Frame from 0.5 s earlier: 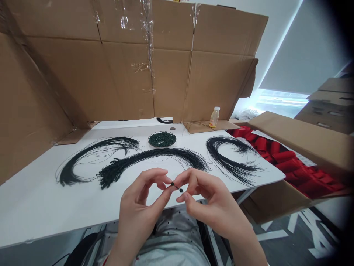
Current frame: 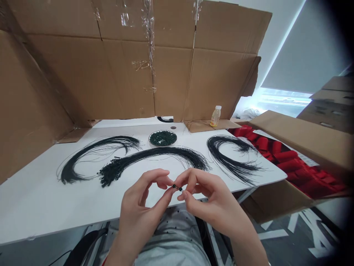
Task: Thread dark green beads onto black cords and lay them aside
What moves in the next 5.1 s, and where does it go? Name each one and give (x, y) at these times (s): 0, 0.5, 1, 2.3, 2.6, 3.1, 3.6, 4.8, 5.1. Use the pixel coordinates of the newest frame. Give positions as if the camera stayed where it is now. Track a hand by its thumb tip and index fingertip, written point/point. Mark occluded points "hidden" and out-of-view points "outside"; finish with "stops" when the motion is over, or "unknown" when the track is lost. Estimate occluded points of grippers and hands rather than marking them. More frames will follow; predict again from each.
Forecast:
black cord with green beads: (180, 189) (180, 191) (180, 191) (179, 186) (179, 185) (181, 186) (180, 187) (183, 179) (180, 177)
left hand: (170, 187)/(168, 175) (174, 187)/(169, 173) (176, 188)/(171, 174) (173, 186)/(175, 178) (173, 184)/(175, 192) (172, 184)/(172, 193) (170, 186)/(171, 195) (159, 177)/(164, 180) (164, 174)/(165, 176)
right hand: (183, 196)/(195, 201) (185, 200)/(195, 203) (183, 198)/(192, 201) (180, 187)/(185, 194) (179, 189)/(183, 192) (182, 189)/(182, 190) (184, 191)/(186, 196) (188, 181)/(190, 187) (183, 177)/(187, 183)

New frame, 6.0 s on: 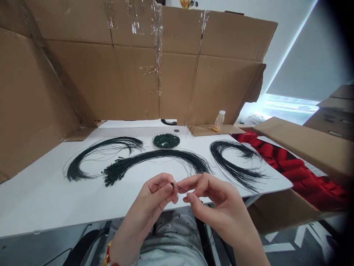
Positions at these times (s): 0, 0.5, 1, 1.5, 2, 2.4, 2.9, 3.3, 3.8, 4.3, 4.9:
dark green bead: (172, 184) (175, 185) (175, 186) (174, 186) (181, 187) (185, 191) (183, 193) (183, 194) (182, 191) (180, 192) (178, 194)
left hand: (174, 184)/(173, 188) (178, 186)/(176, 188) (178, 186)/(175, 189) (176, 187)/(174, 191) (180, 187)/(175, 186) (174, 184)/(170, 176) (175, 187)/(163, 178) (174, 187)/(164, 179) (178, 189)/(166, 179) (175, 187)/(167, 176) (174, 187)/(165, 174)
right hand: (186, 197)/(199, 206) (187, 197)/(199, 205) (186, 197)/(197, 204) (183, 199)/(190, 208) (181, 190)/(189, 199) (184, 195)/(200, 204) (182, 197)/(197, 208) (183, 198)/(197, 209) (183, 196)/(195, 206) (183, 197)/(195, 205) (181, 200)/(192, 208)

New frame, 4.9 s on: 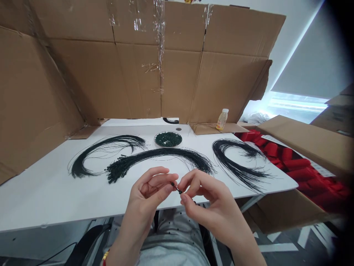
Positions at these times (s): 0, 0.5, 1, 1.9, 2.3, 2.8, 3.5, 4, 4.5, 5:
black cord with green beads: (180, 191) (180, 192) (181, 193) (181, 192) (182, 194) (182, 195) (181, 190) (199, 175) (189, 174) (181, 182)
dark green bead: (180, 192) (181, 193) (182, 193) (182, 193) (183, 195) (183, 196) (182, 190) (201, 176) (191, 175) hidden
dark green bead: (173, 184) (173, 184) (174, 185) (175, 186) (175, 189) (175, 189) (178, 190) (198, 174) (188, 173) hidden
dark green bead: hidden hidden hidden hidden hidden hidden hidden (165, 177) (169, 170) (171, 177)
left hand: (176, 184)/(167, 171) (177, 185)/(167, 174) (178, 186)/(168, 176) (179, 185)/(168, 177) (178, 188)/(167, 180) (179, 189)/(167, 178) (175, 183)/(164, 164) (164, 179)/(169, 180) (169, 172)/(169, 174) (173, 175)/(175, 182)
right hand: (183, 198)/(195, 206) (184, 200)/(196, 208) (185, 200)/(197, 208) (185, 200)/(197, 207) (184, 198)/(195, 208) (185, 201)/(195, 208) (185, 193)/(191, 201) (203, 177)/(210, 188) (191, 176)/(197, 185) (181, 184)/(190, 192)

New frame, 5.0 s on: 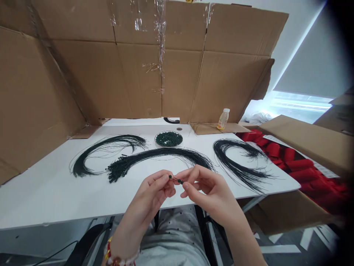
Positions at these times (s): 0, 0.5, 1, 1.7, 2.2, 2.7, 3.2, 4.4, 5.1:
dark green bead: (170, 177) (170, 178) (171, 179) (173, 180) (174, 179) (175, 180) (179, 184) hidden hidden
left hand: (172, 175)/(174, 182) (172, 175)/(174, 184) (172, 176)/(174, 184) (174, 178)/(174, 185) (174, 178)/(175, 186) (175, 179)/(176, 186) (178, 185)/(179, 191) (178, 186)/(177, 193) (164, 175)/(164, 185)
right hand: (181, 184)/(190, 192) (181, 186)/(191, 194) (182, 189)/(192, 196) (182, 191)/(190, 197) (183, 191)/(193, 197) (184, 190)/(191, 197) (185, 189)/(191, 197) (183, 188)/(183, 191) (184, 189)/(183, 185)

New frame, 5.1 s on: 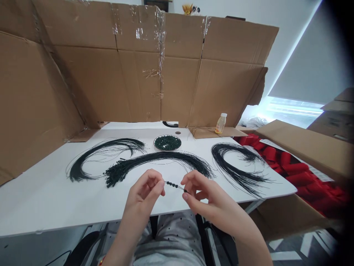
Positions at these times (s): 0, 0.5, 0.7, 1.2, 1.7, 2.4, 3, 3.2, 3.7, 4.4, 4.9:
black cord with green beads: (176, 186) (176, 184) (178, 184) (179, 186) (178, 186) (180, 192) (180, 201) (180, 208) (174, 214) (181, 218) (158, 155)
left hand: (162, 180)/(162, 189) (162, 179)/(161, 189) (165, 180)/(164, 191) (170, 184)/(167, 195) (167, 182)/(167, 194) (172, 201)/(173, 198) (171, 211)/(170, 207) (176, 221)/(175, 221) (179, 235)/(173, 224) (178, 229)/(179, 225) (112, 165)/(112, 167)
right hand: (182, 194)/(182, 190) (187, 187)/(190, 191) (186, 186)/(188, 190) (184, 187)/(187, 191) (183, 187)/(186, 191) (184, 193)/(187, 195) (184, 201)/(186, 203) (181, 202)/(184, 205) (173, 208)/(177, 213) (191, 218)/(189, 221) (204, 159)/(203, 165)

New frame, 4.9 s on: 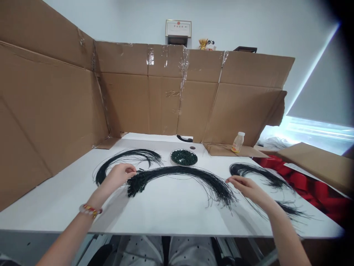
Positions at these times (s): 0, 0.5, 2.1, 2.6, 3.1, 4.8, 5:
thin black cord: hidden hidden (106, 181) (104, 182) (105, 182) (86, 198) (79, 211)
left hand: (137, 173)/(136, 176) (106, 173)/(110, 173) (99, 181)/(103, 181) (100, 184)/(104, 181) (96, 184)/(99, 182) (105, 181)/(108, 182) (105, 181)/(107, 182)
right hand: (227, 178)/(225, 184) (183, 175)/(182, 175) (103, 183)/(109, 180) (104, 186)/(108, 181) unknown

